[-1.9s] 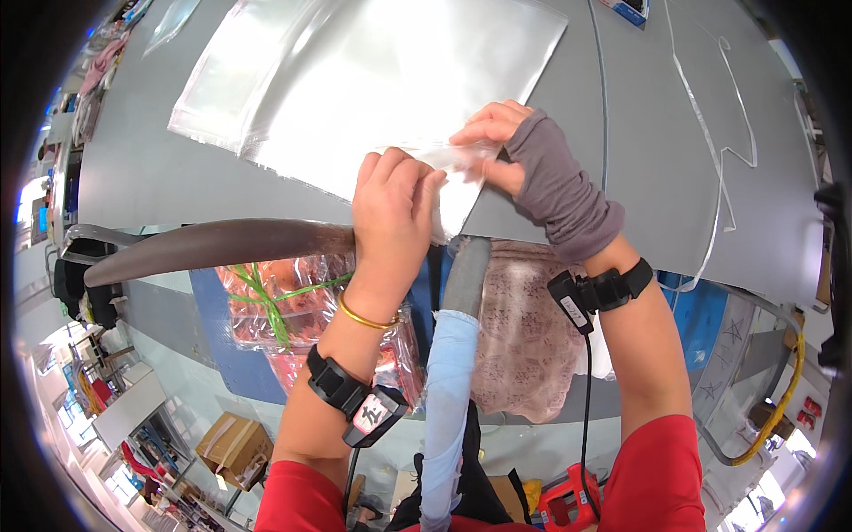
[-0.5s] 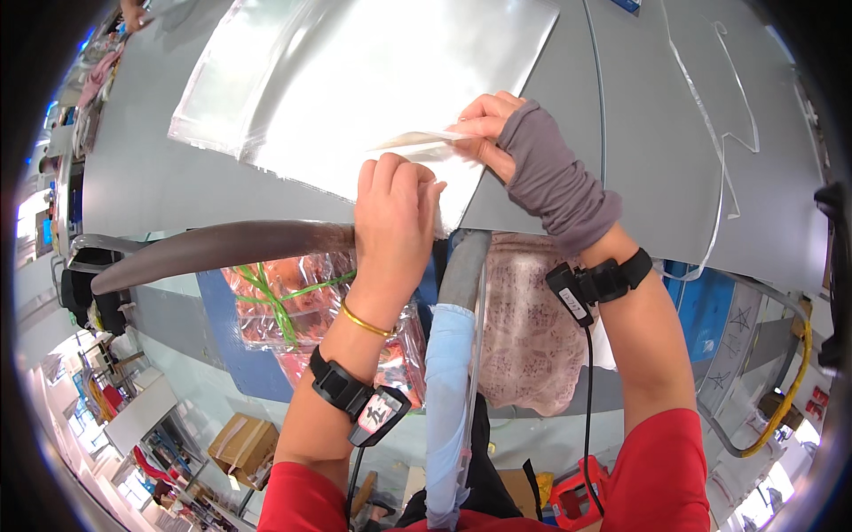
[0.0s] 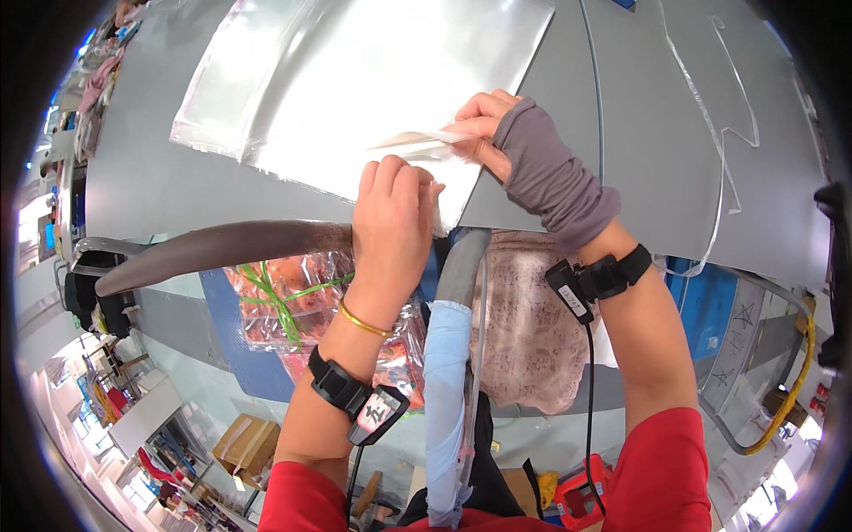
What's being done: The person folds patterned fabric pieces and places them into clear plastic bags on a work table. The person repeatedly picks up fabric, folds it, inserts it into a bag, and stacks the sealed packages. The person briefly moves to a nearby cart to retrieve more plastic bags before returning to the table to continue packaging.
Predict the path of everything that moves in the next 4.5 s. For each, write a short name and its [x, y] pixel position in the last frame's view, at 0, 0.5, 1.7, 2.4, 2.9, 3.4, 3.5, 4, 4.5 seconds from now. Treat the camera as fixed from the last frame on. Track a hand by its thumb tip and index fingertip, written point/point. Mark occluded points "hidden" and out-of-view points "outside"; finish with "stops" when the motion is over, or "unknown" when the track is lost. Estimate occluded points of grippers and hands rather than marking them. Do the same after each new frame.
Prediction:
bunch of large clear plastic bags: [383, 77] [384, 76] [363, 60] hidden outside outside outside outside outside
left hand: [437, 188]/[425, 184] [433, 187]/[425, 183] [385, 378]/[382, 357] [334, 453]/[332, 442] [467, 507]/[483, 494] outside outside outside outside
right hand: [455, 150]/[446, 136] [459, 155]/[442, 136] [455, 130]/[448, 121] unknown

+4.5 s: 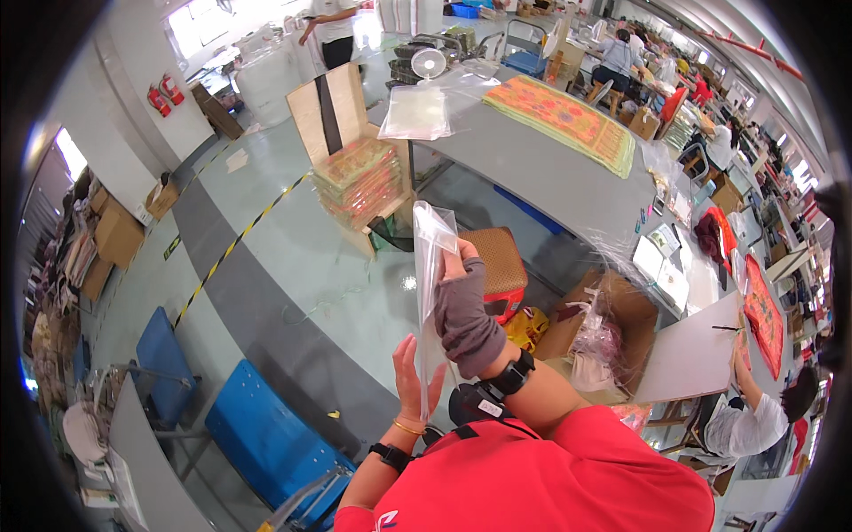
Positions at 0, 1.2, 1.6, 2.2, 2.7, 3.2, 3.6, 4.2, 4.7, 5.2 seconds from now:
bunch of large clear plastic bags: [431, 299] [399, 136] [448, 101] [502, 108] [528, 120] [639, 190] [663, 280] [650, 222] stops
left hand: [442, 366]/[414, 338] [370, 120]/[378, 124] [416, 97]/[421, 103] [467, 116]/[470, 122] [499, 134]/[504, 141] [551, 152]/[553, 160] [523, 174]/[528, 177] [490, 169]/[491, 168] [464, 107]/[464, 108] [477, 93]/[472, 96]
right hand: [446, 241]/[439, 244] [434, 191]/[431, 194] [444, 159]/[442, 164] [504, 142]/[505, 148] [537, 162]/[541, 170] [678, 212]/[676, 219] [691, 287]/[696, 294] [594, 213]/[599, 208] [580, 201]/[584, 192] [570, 179]/[572, 169]

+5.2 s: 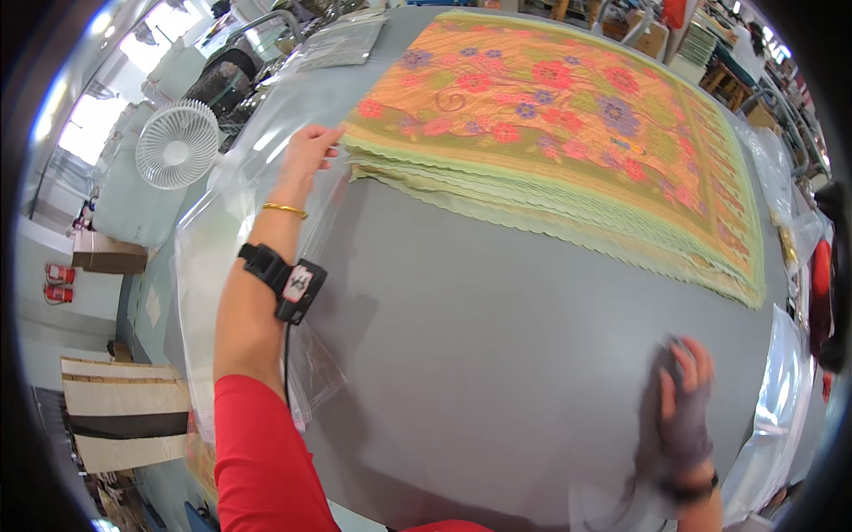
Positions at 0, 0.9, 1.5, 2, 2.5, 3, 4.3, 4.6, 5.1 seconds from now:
orange and green floral fabric: [586, 117] [609, 212] [537, 446] [529, 380] [481, 378] [465, 358] [520, 386] [506, 390] [454, 450]
left hand: [343, 125]/[335, 139] [246, 285]/[261, 272] [201, 436]/[208, 431] [294, 244]/[299, 247] [278, 338]/[266, 327] [296, 371]/[286, 376] [469, 471]/[459, 451] [379, 436]/[358, 439] [342, 511]/[339, 531]
right hand: [666, 380]/[674, 348] [747, 355]/[752, 349] [702, 526]/[704, 523] [749, 389]/[745, 394] [683, 310]/[687, 290] [345, 260]/[340, 233] [619, 294]/[611, 286] [428, 241]/[416, 218] [577, 355]/[571, 344]

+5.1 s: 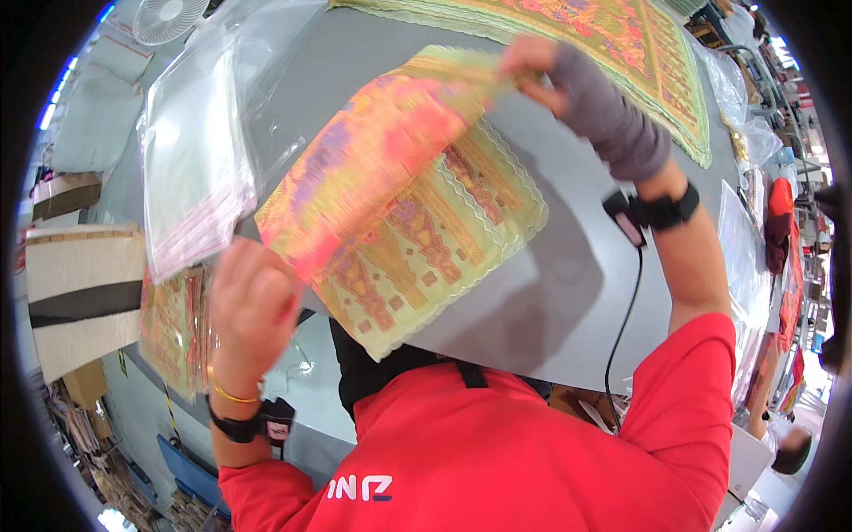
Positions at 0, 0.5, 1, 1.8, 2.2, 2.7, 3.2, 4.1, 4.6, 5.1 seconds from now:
orange and green floral fabric: [406, 199] [402, 211] [486, 311] [486, 254] [477, 243] [541, 251] [538, 250] [515, 233] [546, 280] [517, 248]
clear self-seal plastic bag: [197, 160] [197, 160] [197, 160] [197, 160] [197, 160] [197, 160] [194, 148] [222, 152] [385, 183] [394, 176]
left hand: [286, 279]/[279, 291] [366, 329]/[368, 316] [382, 205]/[368, 204] [391, 283]/[390, 256] [369, 260]/[362, 250] [185, 218]/[185, 212] [204, 209]/[201, 205] [223, 104]/[227, 106] [451, 198]/[442, 200] [490, 359]/[505, 319]
right hand: [515, 89]/[509, 83] [532, 252]/[521, 235] [621, 280]/[615, 278] [512, 254]/[505, 184] [370, 282]/[373, 247] [479, 242]/[471, 222] [478, 238]/[472, 217] [442, 215]/[445, 205] [485, 269]/[484, 253] [443, 246]/[441, 212]

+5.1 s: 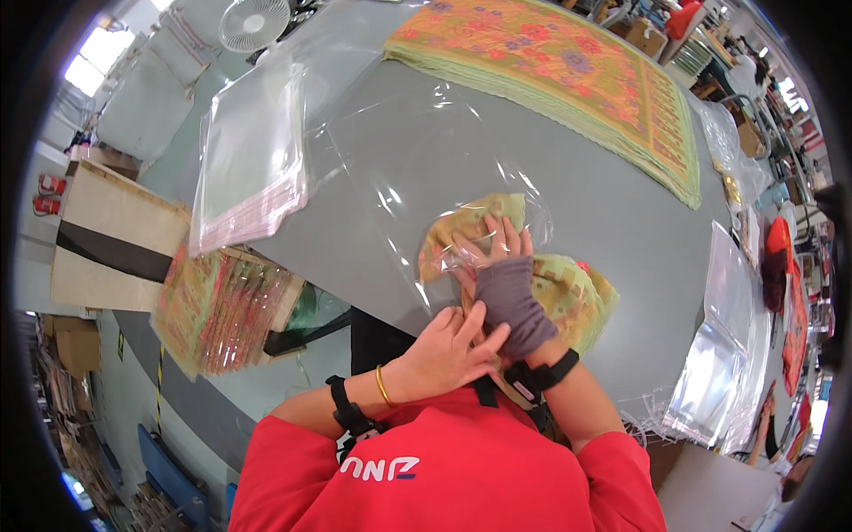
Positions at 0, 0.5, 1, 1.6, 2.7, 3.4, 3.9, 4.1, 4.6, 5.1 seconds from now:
orange and green floral fabric: [522, 279] [441, 212] [420, 200] [426, 220] [440, 215] [443, 216] [443, 222] [447, 222] [448, 225] [459, 176]
clear self-seal plastic bag: [426, 193] [430, 205] [424, 203] [434, 231] [446, 222] [456, 230] [457, 232] [460, 237] [461, 238] [465, 200]
left hand: [490, 368]/[506, 325] [473, 371]/[494, 353] [472, 380]/[490, 361] [488, 400]/[501, 377] [434, 166]/[439, 131] [450, 167]/[456, 143] [447, 170]/[454, 145] [448, 198]/[459, 172] [452, 239]/[466, 199] [465, 274]/[496, 235]
right hand: [457, 268]/[458, 237] [385, 219]/[398, 166] [394, 242]/[396, 191] [400, 176]/[423, 143] [450, 323]/[445, 268] [458, 267]/[488, 218] [493, 319]/[515, 266] [490, 306]/[526, 240] [467, 383]/[438, 348] [489, 281]/[526, 222]

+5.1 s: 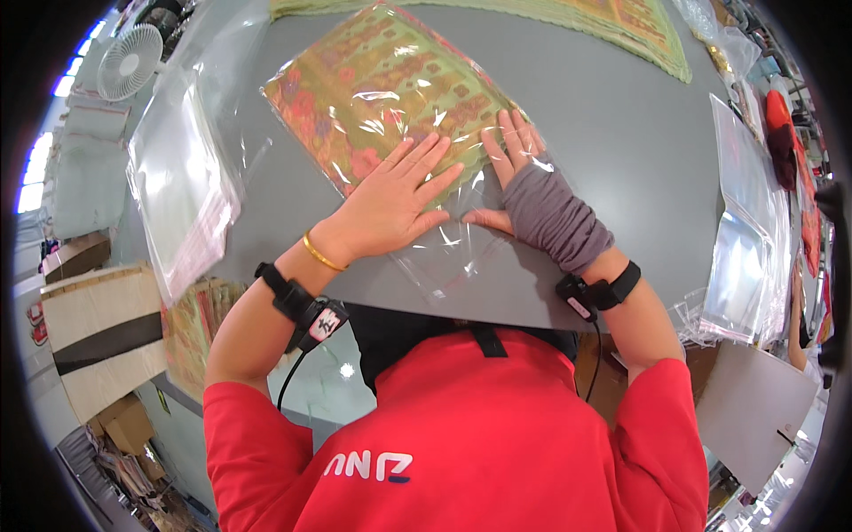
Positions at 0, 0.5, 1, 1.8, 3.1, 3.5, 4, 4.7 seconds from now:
orange and green floral fabric: [393, 109] [397, 115] [398, 129] [398, 145] [209, 375] [192, 339] [177, 340] [175, 336]
clear self-seal plastic bag: [406, 136] [417, 151] [413, 156] [398, 145] [209, 375] [192, 339] [177, 340] [175, 336]
thin adhesive liner strip: hidden [505, 246] [611, 272] hidden hidden hidden hidden hidden
left hand: [439, 217]/[460, 162] [449, 227]/[466, 173] [426, 257]/[448, 200] [354, 278]/[351, 280] [181, 404]/[177, 392] [202, 381]/[193, 381] [166, 337]/[156, 333] [269, 12]/[268, 23]
right hand: [469, 216]/[492, 136] [468, 306]/[460, 303] [667, 331]/[659, 323] [537, 198]/[539, 192] [250, 274]/[239, 264] [206, 297]/[209, 284] [462, 169]/[450, 139] [623, 159]/[629, 125]

